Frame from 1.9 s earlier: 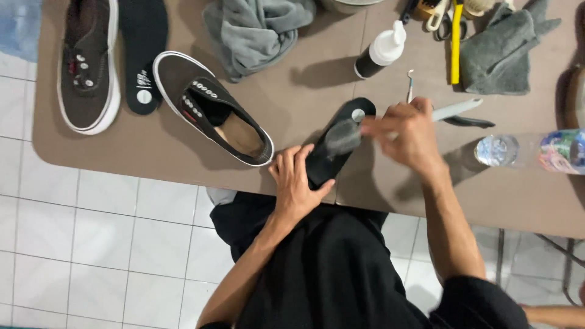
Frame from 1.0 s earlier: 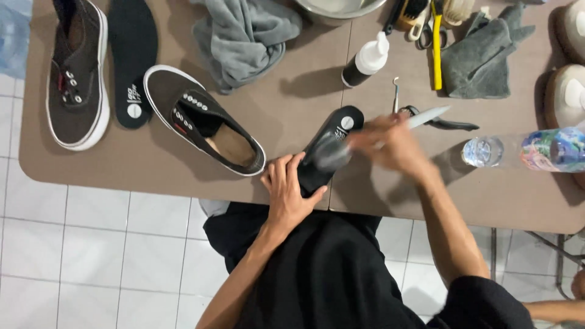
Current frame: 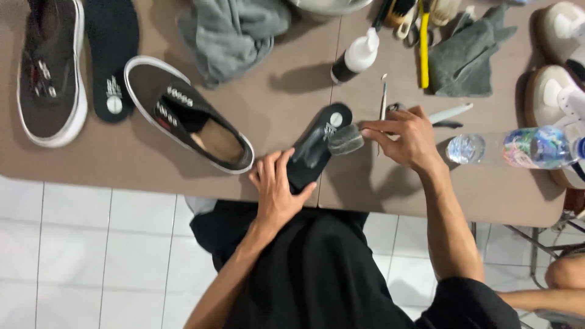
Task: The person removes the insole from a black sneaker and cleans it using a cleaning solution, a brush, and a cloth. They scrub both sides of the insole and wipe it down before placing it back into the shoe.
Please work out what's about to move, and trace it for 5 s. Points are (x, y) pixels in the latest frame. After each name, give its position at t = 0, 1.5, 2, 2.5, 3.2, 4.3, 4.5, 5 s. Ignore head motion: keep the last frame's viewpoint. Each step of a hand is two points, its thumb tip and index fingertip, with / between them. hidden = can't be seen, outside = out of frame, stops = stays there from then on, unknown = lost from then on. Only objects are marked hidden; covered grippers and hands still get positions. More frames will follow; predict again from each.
long-handled gray scrub brush: (399, 127) (389, 137) (380, 144) (374, 141) (392, 131) (362, 163) (371, 157) (368, 161)
left hand: (313, 187)/(292, 151) (314, 187)/(293, 152) (313, 190)/(294, 152) (318, 188)/(297, 152) (314, 188)/(293, 152) (313, 187)/(279, 144) stops
right hand: (367, 132)/(363, 127) (358, 151)/(354, 147) (345, 161)/(341, 158) (337, 153)/(336, 150) (360, 131)/(349, 118) (339, 160)/(319, 140) (350, 152)/(331, 130) (344, 165)/(336, 155)

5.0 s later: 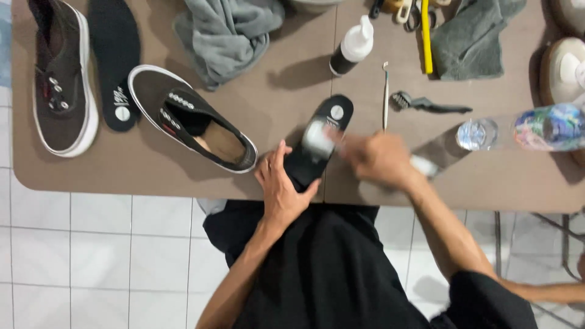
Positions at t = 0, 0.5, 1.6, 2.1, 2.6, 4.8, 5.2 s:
long-handled gray scrub brush: (369, 152) (369, 152) (376, 142) (374, 143) (368, 146) hidden hidden
left hand: (317, 183)/(281, 142) (316, 183)/(281, 142) (316, 183)/(281, 141) (318, 180)/(282, 140) (318, 180)/(279, 142) (214, 187)/(192, 186) (216, 184)/(200, 180)
right hand: (346, 157)/(337, 148) (349, 164)/(350, 158) (351, 157)/(340, 149) (354, 166)/(345, 156) (336, 156)/(323, 149) unknown

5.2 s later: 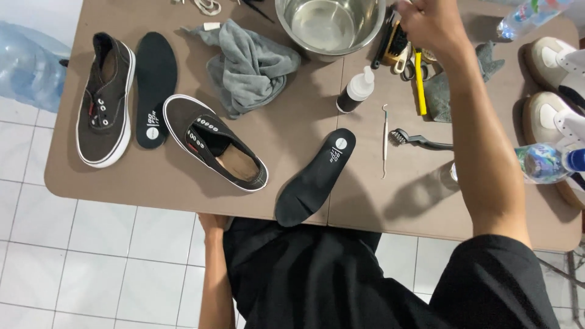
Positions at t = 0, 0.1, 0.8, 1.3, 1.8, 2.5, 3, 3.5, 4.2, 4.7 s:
long-handled gray scrub brush: hidden hidden (389, 152) (386, 142) (392, 141) (391, 151) (393, 148) (381, 143) (362, 162) (374, 166)
left hand: (224, 207)/(210, 202) (225, 211)/(213, 206) (307, 230)/(306, 202) (315, 225)/(307, 198) (321, 226)/(308, 198) (321, 223)/(307, 196) stops
right hand: (405, 11)/(410, 24) (410, 19)/(415, 36) (371, 161)/(353, 159) (372, 148)/(355, 150) (378, 151)/(356, 146) (380, 159)/(361, 155) (381, 156)/(364, 154) (367, 150)/(350, 147) (350, 166)/(336, 158) (363, 173)/(346, 164)

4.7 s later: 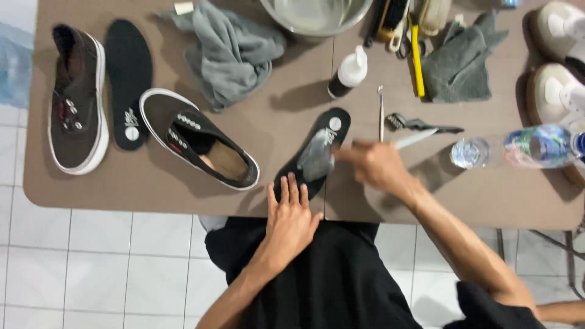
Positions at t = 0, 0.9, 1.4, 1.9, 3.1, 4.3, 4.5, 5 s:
black insole with white logo: (314, 156) (311, 155) (311, 154) (313, 156) (316, 156) (317, 166) (312, 173) (306, 178)
long-handled gray scrub brush: (369, 151) (394, 138) (378, 130) (376, 131) (439, 108) (386, 55) stops
large gray microfiber cloth: (232, 55) (232, 55) (232, 55) (232, 55) (232, 55) (232, 55) (224, 65) (267, 102)
left hand: (321, 213)/(303, 185) (320, 209)/(302, 185) (320, 208)/(302, 185) (320, 209)/(302, 185) (316, 208)/(301, 184) (297, 190)/(295, 175) (299, 185)/(280, 160) (292, 178)/(286, 173)
right hand: (358, 158)/(340, 150) (375, 153)/(358, 141) (360, 143)/(342, 134) (357, 144)/(336, 127) (432, 107)/(417, 107) (269, 48)/(288, 49) (250, 61)/(257, 58) (303, 176)/(300, 175)

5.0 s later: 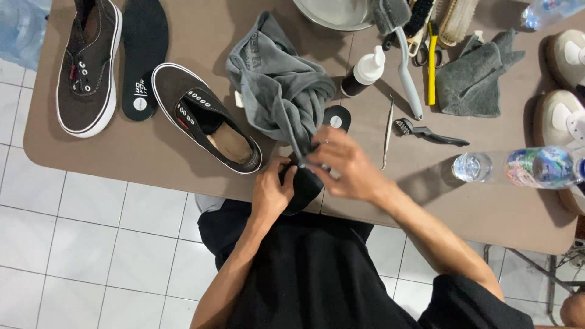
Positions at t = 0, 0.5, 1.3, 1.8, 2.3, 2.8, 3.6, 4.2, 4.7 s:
black insole with white logo: (309, 169) (311, 158) (306, 166) (311, 161) (296, 182) (195, 137) (120, 186) (239, 171) (283, 157)
large gray microfiber cloth: (282, 87) (282, 80) (287, 91) (293, 81) (290, 80) (293, 83) (328, 198) (312, 130) (321, 118)
left hand: (295, 168)/(290, 162) (288, 166)/(289, 164) (289, 167)/(286, 165) (290, 165)/(287, 165) (272, 182)/(271, 180) (202, 167)/(210, 162) (128, 214)/(128, 210) (210, 185)/(218, 184) (248, 174)/(254, 164)
right hand: (307, 165)/(305, 163) (324, 144)/(311, 135) (318, 160)/(303, 157) (332, 129)/(328, 134) (330, 114)/(332, 116) (291, 124)/(295, 119) (346, 139)/(322, 159) (330, 166)/(328, 163) (338, 134)/(346, 139)

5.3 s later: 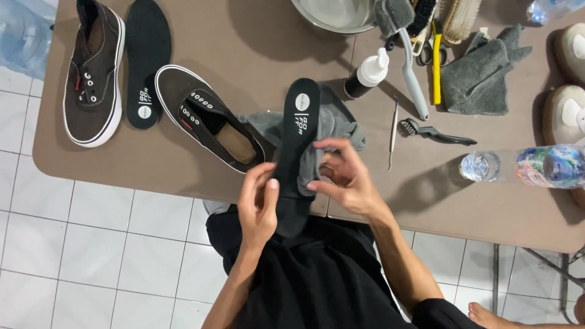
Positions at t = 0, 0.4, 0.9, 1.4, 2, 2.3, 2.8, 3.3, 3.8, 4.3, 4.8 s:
black insole with white logo: (295, 158) (299, 166) (299, 168) (281, 165) (298, 168) (293, 166) (296, 176) (193, 175) (220, 178) (217, 185) (284, 185)
large gray microfiber cloth: (327, 133) (331, 132) (333, 132) (320, 132) (333, 134) (328, 130) (326, 128) (325, 132) (319, 136) (258, 14) (239, 47)
left hand: (274, 180)/(273, 164) (292, 183)/(287, 156) (290, 184)/(281, 158) (282, 184)/(272, 155) (290, 183)/(284, 154) (299, 182)/(290, 152) (291, 179)/(286, 152) (209, 197)/(195, 172) (225, 197)/(215, 170) (228, 204)/(214, 176) (283, 196)/(281, 171)
right hand: (309, 189)/(318, 143) (300, 171)/(314, 170) (300, 184)/(307, 173) (308, 160)/(322, 121) (297, 182)/(304, 160) (308, 153)/(309, 167) (300, 161)/(302, 159) (358, 133)/(354, 140) (325, 140)/(359, 109) (256, 36)/outside (410, 119)/(429, 96)

